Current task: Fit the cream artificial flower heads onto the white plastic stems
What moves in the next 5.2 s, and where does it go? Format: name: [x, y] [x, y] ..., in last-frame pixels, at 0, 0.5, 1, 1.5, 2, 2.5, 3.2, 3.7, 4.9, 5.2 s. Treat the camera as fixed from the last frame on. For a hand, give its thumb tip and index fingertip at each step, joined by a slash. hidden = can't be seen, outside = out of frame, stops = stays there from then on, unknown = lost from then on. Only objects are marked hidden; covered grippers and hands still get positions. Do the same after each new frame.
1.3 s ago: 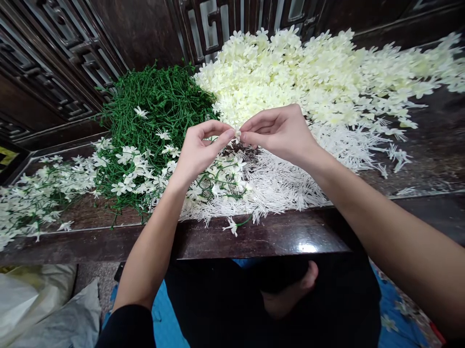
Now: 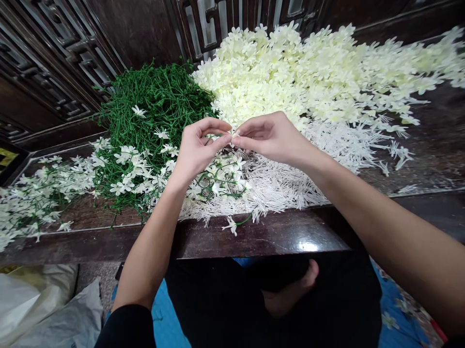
left hand: [232, 139]/[232, 133] [226, 131]/[219, 131] [240, 135]/[222, 137] [236, 141]/[234, 138] [233, 139]/[234, 136] [232, 139]/[234, 141] [228, 139]/[233, 145] [230, 140]/[235, 147] [231, 143]/[235, 150] [233, 134]/[235, 139]
right hand: [226, 148]/[231, 146] [231, 142]/[241, 143] [229, 143]/[239, 143] [230, 144]/[239, 145] [232, 143]/[240, 145] [232, 145]/[241, 148] [234, 145]/[237, 145] [233, 146]/[237, 147] [235, 150]/[236, 150] [236, 136]/[240, 136]

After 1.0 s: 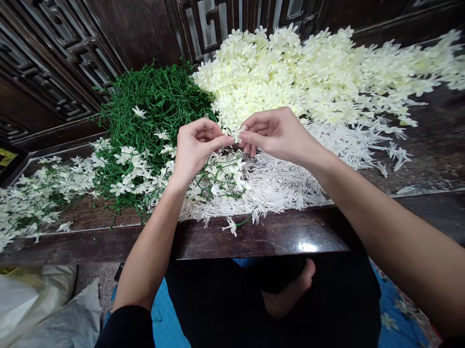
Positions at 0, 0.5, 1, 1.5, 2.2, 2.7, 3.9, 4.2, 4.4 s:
left hand: [240, 136]/[222, 137] [236, 142]/[234, 139] [233, 140]/[234, 137] [232, 139]/[235, 142] [228, 140]/[234, 146] [231, 141]/[235, 147] [231, 143]/[235, 151] [233, 135]/[235, 140] [232, 134]/[235, 136]
right hand: [229, 144]/[239, 144] [230, 145]/[240, 146] [232, 144]/[240, 146] [232, 146]/[241, 149] [234, 146]/[237, 146] [233, 147]/[237, 148] [235, 150]/[237, 151] [236, 137]/[240, 137] [235, 137]/[238, 118]

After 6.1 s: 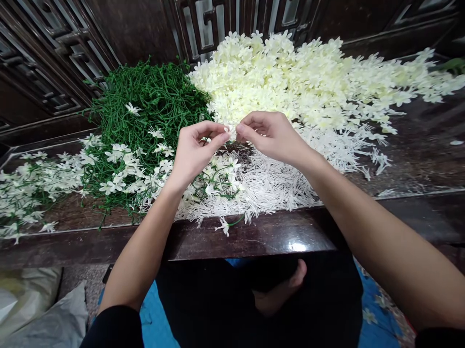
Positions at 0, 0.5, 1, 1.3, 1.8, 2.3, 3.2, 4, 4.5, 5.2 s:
white plastic stamen piece: hidden [240, 148] [241, 132] [237, 131] [232, 134] [230, 135] [230, 136] [231, 136] [230, 136] [234, 130]
right hand: [234, 135]/[235, 138] [249, 146]/[238, 150] [238, 130]/[237, 129] [234, 136]/[234, 135] [229, 139]/[230, 135] [229, 140]/[229, 138] [227, 142]/[232, 133] [227, 144]/[229, 131] [222, 145]/[231, 141] [228, 136]/[237, 134]

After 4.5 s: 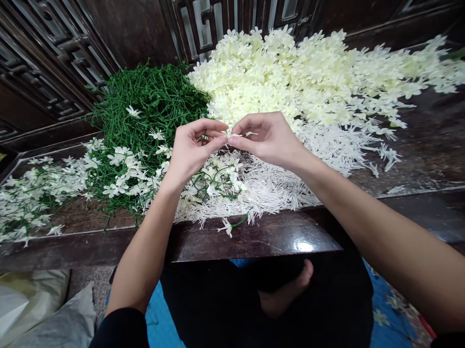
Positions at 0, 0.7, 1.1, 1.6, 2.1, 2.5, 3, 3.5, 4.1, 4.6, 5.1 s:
green branched plastic stem: [223, 141] [223, 140] [224, 140] [227, 141] [226, 141] [227, 140] [226, 141] [226, 142] [227, 141] [215, 147] hidden
left hand: [230, 140]/[228, 131] [229, 143]/[228, 133] [226, 141]/[227, 137] [232, 143]/[229, 142] [227, 140]/[230, 144] [225, 139]/[231, 147] [224, 140]/[231, 147] [224, 142]/[231, 150] [227, 139]/[231, 147] [196, 126]/[199, 147] [200, 146]/[209, 137]
right hand: [223, 145]/[231, 141] [228, 136]/[238, 134] [227, 137]/[239, 134] [226, 142]/[238, 138] [229, 143]/[237, 141] [232, 142]/[236, 141] [234, 141]/[233, 143] [237, 144]/[232, 146] [238, 140]/[230, 142] [233, 130]/[238, 135] [237, 136]/[239, 142]

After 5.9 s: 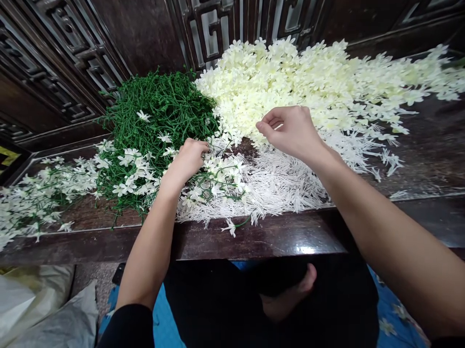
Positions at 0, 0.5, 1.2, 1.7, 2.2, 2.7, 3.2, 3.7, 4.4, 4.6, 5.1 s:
green branched plastic stem: [203, 153] [190, 126] [206, 127] [214, 128] [215, 130] [230, 124] [230, 128] [226, 128] [226, 126] [226, 126] [230, 128]
left hand: [196, 156]/[211, 154] [195, 125]/[200, 118] [208, 122]/[207, 119] [215, 126]/[215, 124] [216, 128]/[216, 125] [238, 139]/[237, 133] [241, 145]/[237, 137] [234, 141]/[233, 135] stops
right hand: [255, 127]/[259, 132] [264, 127]/[264, 129] [264, 140]/[253, 142] [273, 119]/[269, 117] unknown

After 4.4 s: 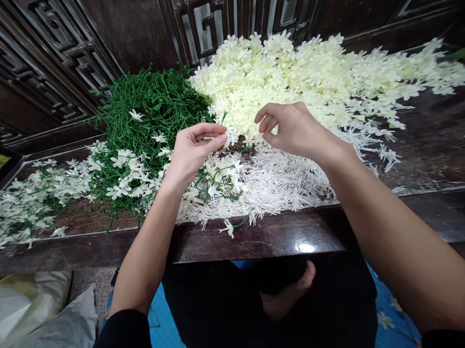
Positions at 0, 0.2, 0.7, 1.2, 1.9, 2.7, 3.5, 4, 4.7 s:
green branched plastic stem: [222, 125] [222, 125] [226, 126] [232, 129] [224, 123] [225, 122] [224, 131] [228, 139] [230, 141]
cream artificial flower head: [231, 137] [231, 137] [233, 138] [235, 143] [232, 138] [233, 136] [240, 130] [237, 136] [236, 137]
left hand: [228, 140]/[227, 134] [228, 140]/[227, 134] [231, 141]/[230, 135] [234, 145]/[234, 139] [231, 140]/[227, 133] [235, 139]/[227, 131] [225, 139]/[229, 131] [232, 142]/[232, 140] [234, 141]/[231, 145]
right hand: [263, 140]/[255, 130] [260, 134]/[254, 130] [235, 148]/[236, 136] [237, 153]/[237, 142] [229, 147]/[241, 134] [225, 150]/[229, 141] [233, 134]/[247, 131] [232, 142]/[240, 142] [231, 145]/[233, 144]

